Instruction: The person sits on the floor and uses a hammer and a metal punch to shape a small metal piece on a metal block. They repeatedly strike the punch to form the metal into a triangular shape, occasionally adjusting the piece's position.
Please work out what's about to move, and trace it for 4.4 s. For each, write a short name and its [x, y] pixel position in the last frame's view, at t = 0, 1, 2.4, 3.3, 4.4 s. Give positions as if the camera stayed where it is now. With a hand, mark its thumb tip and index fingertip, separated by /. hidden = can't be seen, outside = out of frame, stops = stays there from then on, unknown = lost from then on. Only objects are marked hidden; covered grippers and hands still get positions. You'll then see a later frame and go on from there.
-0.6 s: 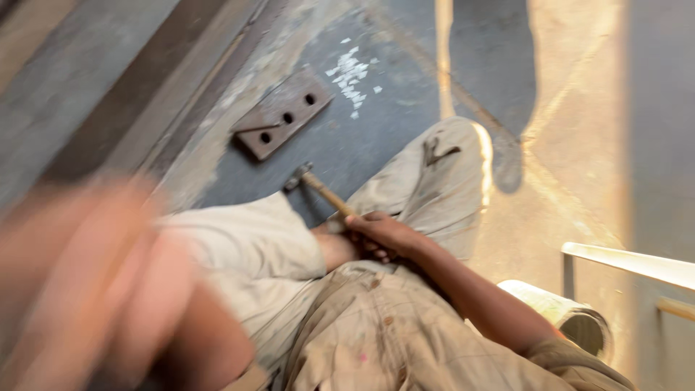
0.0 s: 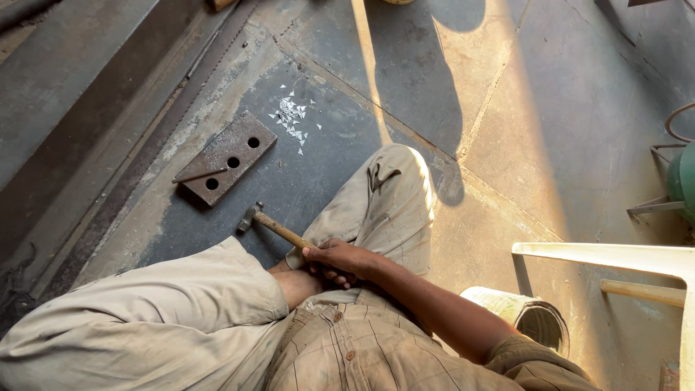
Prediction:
thin metal rod: [200, 175] [200, 175] [200, 175] [200, 175] [215, 172]
left hand: [334, 267]/[337, 269] [334, 260]/[339, 267] [328, 245]/[335, 259] outside [214, 154]/[201, 149]

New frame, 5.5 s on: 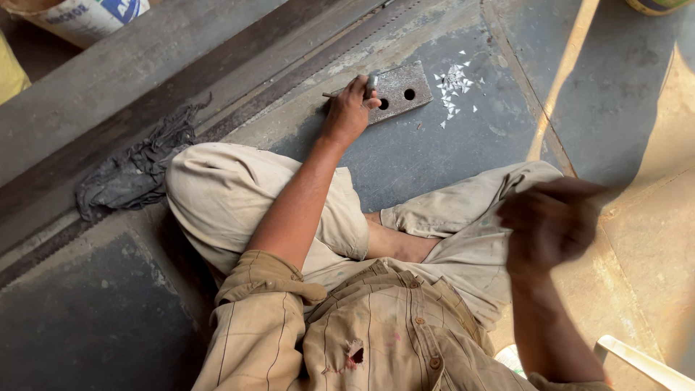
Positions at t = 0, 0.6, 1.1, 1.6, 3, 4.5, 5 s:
ball-peen hammer with wooden handle: [581, 195] [465, 125] [492, 117] [616, 146] [490, 157] [477, 147] [610, 251]
short steel punch: [370, 86] [352, 75] [358, 83] [372, 89] [362, 79] [366, 91] [374, 90]
left hand: [380, 97]/[368, 88] [373, 84]/[365, 78] [378, 94]/[365, 86] [382, 104]/[370, 95] [378, 91]/[370, 82] [380, 99]/[372, 93] [383, 102]/[376, 90]
right hand: [523, 196]/[518, 194] [449, 188]/[451, 197] [471, 185]/[465, 194] [546, 191]/[533, 196] [460, 215]/[453, 219] [464, 206]/[464, 220] [509, 197]/[503, 194]

